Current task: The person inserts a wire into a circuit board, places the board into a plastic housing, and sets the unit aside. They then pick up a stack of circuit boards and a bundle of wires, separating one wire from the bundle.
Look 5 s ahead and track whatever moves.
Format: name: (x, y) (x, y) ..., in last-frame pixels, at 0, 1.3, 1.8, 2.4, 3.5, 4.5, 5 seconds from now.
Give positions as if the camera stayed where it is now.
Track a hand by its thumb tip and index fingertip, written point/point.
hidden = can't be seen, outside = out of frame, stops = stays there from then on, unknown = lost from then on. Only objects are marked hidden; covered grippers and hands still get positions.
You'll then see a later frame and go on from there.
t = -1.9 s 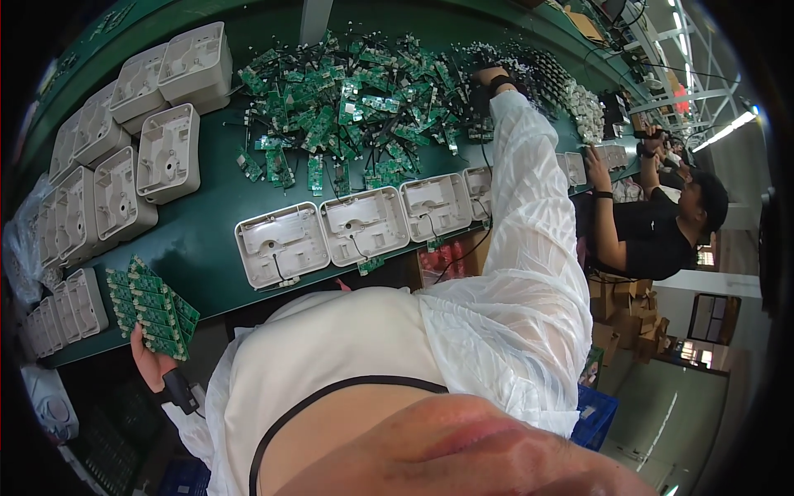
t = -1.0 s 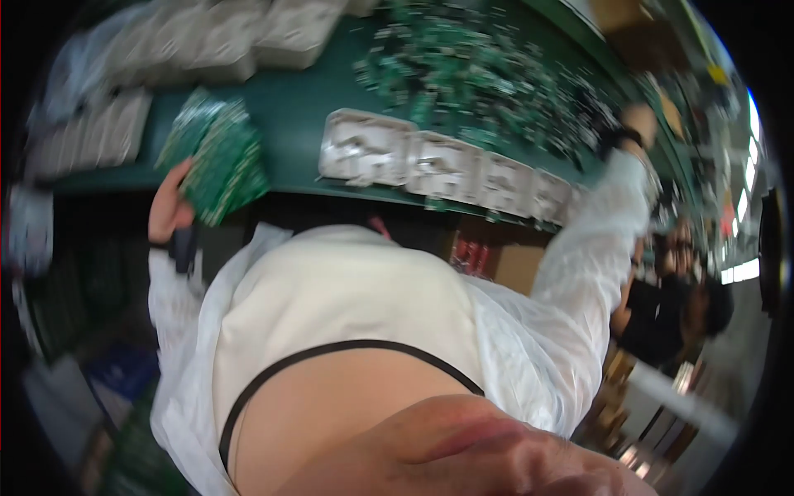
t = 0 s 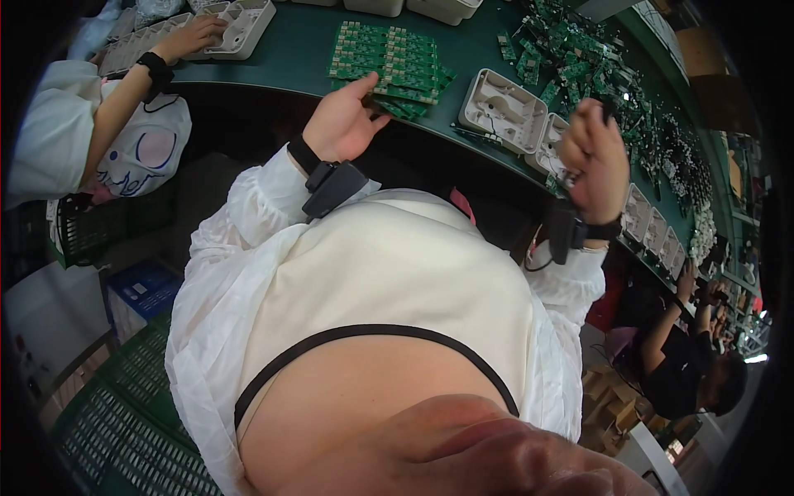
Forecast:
stack of green circuit board panels: (387, 69) (397, 72) (409, 75) (414, 65) stops
single green circuit board panel: (385, 58) (396, 62) (412, 67) (417, 59) stops
bundle of black wires: (595, 130) (467, 134) (438, 129) (501, 112) (413, 76) (397, 83) (399, 84)
beige plastic housing: (502, 110) (502, 110) (502, 110) (502, 110) (502, 110) (540, 149) (576, 176)
beige plastic housing: (555, 145) (555, 145) (555, 145) (555, 145) (555, 145) (595, 181) (618, 202)
beige plastic housing: (607, 189) (607, 189) (607, 189) (607, 189) (607, 189) (636, 217) (647, 227)
beige plastic housing: (636, 212) (636, 212) (636, 212) (636, 212) (636, 212) (658, 235) (665, 241)
beige plastic housing: (655, 232) (655, 232) (655, 232) (655, 232) (655, 232) (675, 250) (678, 252)
beige plastic housing: (670, 249) (670, 249) (670, 249) (670, 249) (670, 249) (684, 264) (687, 264)
left hand: (372, 75)/(385, 71) (360, 98)/(344, 60) (352, 97)/(356, 69) (400, 120)/(418, 80) (416, 46)/(431, 57) (405, 57)/(412, 69) (411, 58)/(421, 69)
right hand: (604, 110)/(588, 109) (455, 141)/(451, 146) (438, 150)/(444, 146) (481, 126)/(469, 129) (491, 126)/(510, 108) (568, 176)/(618, 173) (600, 198)/(637, 196)

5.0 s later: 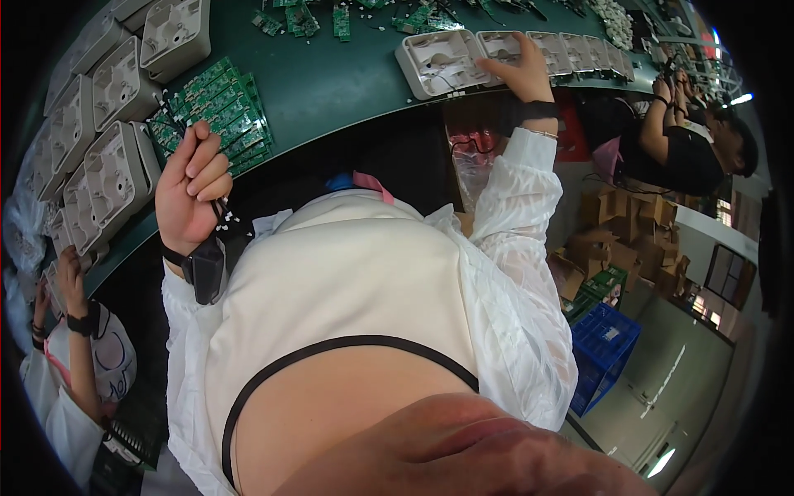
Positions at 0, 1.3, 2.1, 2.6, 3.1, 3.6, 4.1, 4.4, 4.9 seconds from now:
stack of green circuit board panels: (217, 118) (212, 128) (249, 99) stops
single green circuit board panel: (213, 113) (203, 119) (335, 71) (383, 80) (373, 81) stops
bundle of black wires: (198, 161) (191, 180) (214, 151) (284, 119) (323, 106) (306, 93) (306, 87) (338, 79) (335, 92)
beige plastic housing: (444, 62) (481, 54) stops
beige plastic housing: (502, 52) (535, 53) stops
beige plastic housing: (548, 53) (567, 53) stops
black wire with white connectors: hidden hidden hidden hidden (326, 99) (357, 74) (411, 49) (407, 79) (433, 34)
left hand: (189, 131)/(201, 134) (217, 184)/(192, 172) (234, 159)/(213, 140) (285, 126)/(303, 130) (329, 113)/(347, 124) (311, 99)/(328, 112) (327, 86)/(334, 94) (356, 80)/(358, 87) (341, 68)/(368, 78)
right hand: (482, 63)/(517, 33) (242, 117)/(250, 82) (404, 83)/(392, 71) (425, 91)/(427, 86) (361, 85)/(350, 83) (420, 51)/(405, 46) (427, 50)/(414, 39) (376, 92)/(368, 79) (407, 43)/(401, 35)

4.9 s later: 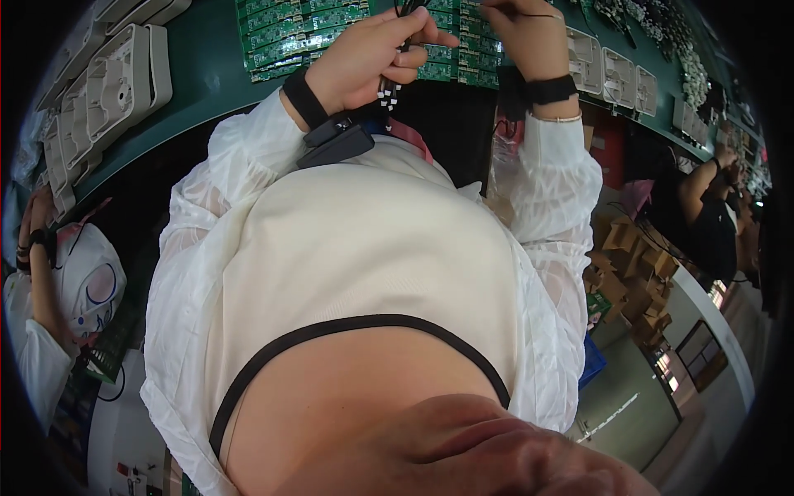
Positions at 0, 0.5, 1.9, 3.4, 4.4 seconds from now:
bundle of black wires: (401, 37) (403, 44) (415, 29) (410, 50) (407, 38)
black wire with white connectors: (527, 15) outside hidden hidden hidden
left hand: (416, 13)/(444, 34) (423, 16)/(444, 34) (437, 19)/(443, 45) (423, 16)/(448, 36) outside/(417, 1)
right hand: (495, 13)/(491, 2) outside (531, 15)/(520, 9) (479, 19)/(481, 14) (450, 86)/(453, 71)

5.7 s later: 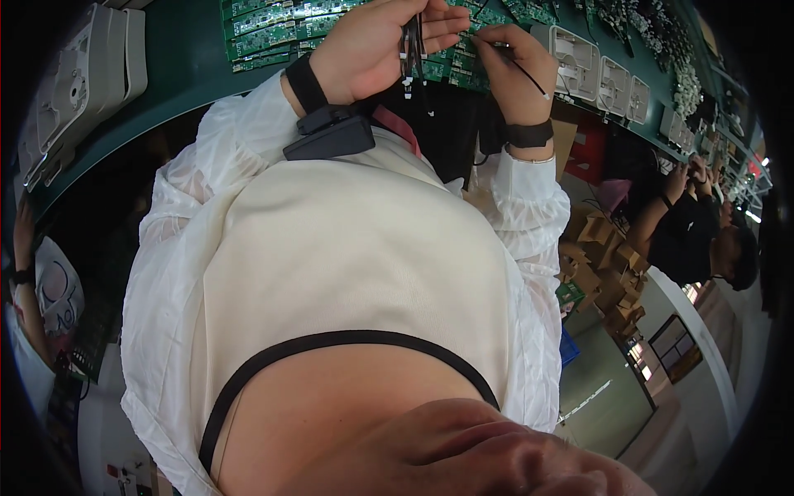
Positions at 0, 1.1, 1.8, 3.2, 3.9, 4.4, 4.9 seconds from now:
bundle of black wires: (412, 43) (407, 42) (401, 56) (408, 38) (414, 62) (394, 60) (369, 64)
black wire with white connectors: hidden hidden (568, 87) (503, 15) hidden hidden hidden
black wire with white connectors: hidden hidden hidden hidden (435, 52) (454, 39) (544, 73)
left hand: outside/(440, 9) outside/(443, 8) outside/(466, 18) outside outside/(464, 17) (439, 9)/(465, 32) (438, 10)/(470, 40)
right hand: (481, 43)/(483, 33) (486, 50)/(491, 38) (518, 71)/(526, 63) (496, 32)/(498, 27) (448, 80)/(450, 63) (483, 66)/(481, 52) (516, 61)/(522, 54)

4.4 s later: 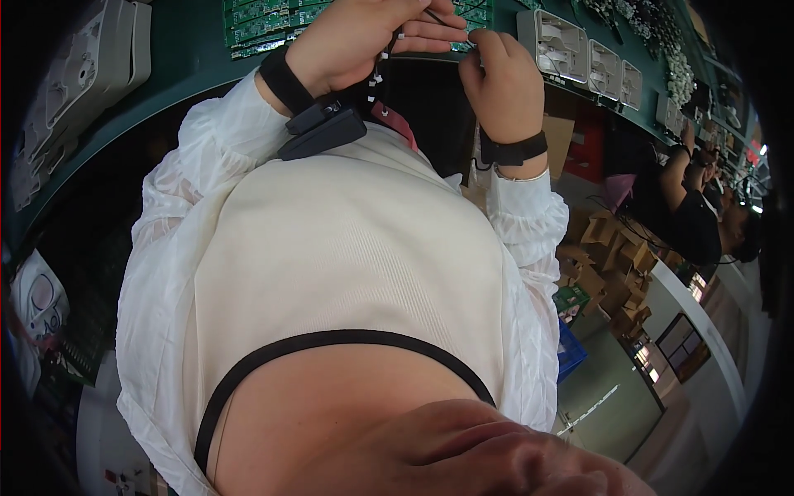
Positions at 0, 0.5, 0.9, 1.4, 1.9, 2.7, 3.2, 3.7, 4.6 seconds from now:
bundle of black wires: (387, 45) (362, 42) (390, 40) (389, 41) (389, 46) outside (312, 18) (362, 31) (356, 17)
black wire with white connectors: (444, 24) (535, 56) (484, 69) (489, 57) (500, 31) hidden hidden hidden hidden
left hand: outside/(453, 16) outside/(458, 16) outside/(434, 8) outside/(431, 8) outside/(430, 7) outside/(372, 9) outside outside/(400, 12) outside
right hand: (474, 50)/(471, 37) (507, 46)/(511, 39) (468, 40)/(466, 32) (465, 41)/(462, 31) (468, 42)/(471, 37) outside outside outside (395, 59)/(398, 46)

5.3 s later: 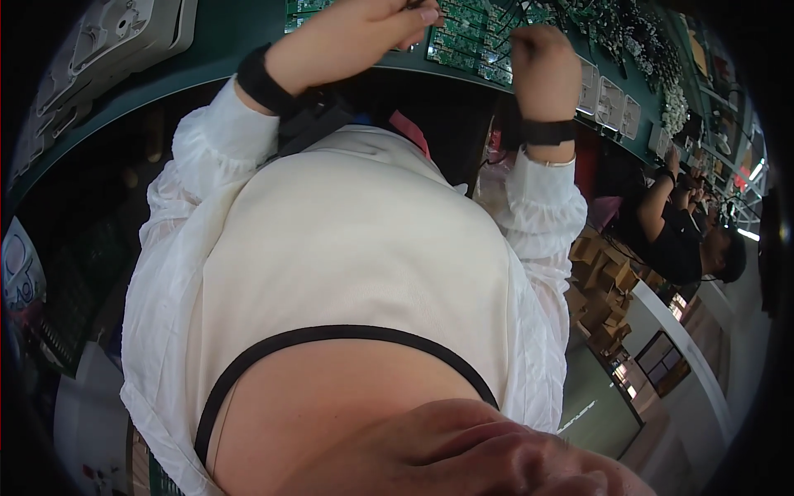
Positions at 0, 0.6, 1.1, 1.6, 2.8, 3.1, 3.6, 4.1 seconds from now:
bundle of black wires: (412, 7) (367, 28) (359, 25) (366, 36) hidden hidden hidden hidden
black wire with white connectors: (506, 40) (502, 8) (496, 14) hidden hidden hidden hidden hidden
black wire with white connectors: hidden hidden hidden hidden hidden (490, 41) (480, 36) (467, 3)
left hand: (432, 9)/(428, 27) outside outside outside/(384, 12) outside (283, 1)/outside (274, 13)/(267, 5) outside/(278, 2)
right hand: (511, 39)/(512, 28) (464, 7)/(466, 2) (466, 5)/(466, 1) (460, 2)/outside (469, 64)/(472, 58) (465, 32)/(470, 26) (452, 21)/(463, 21) (453, 17)/(457, 11)

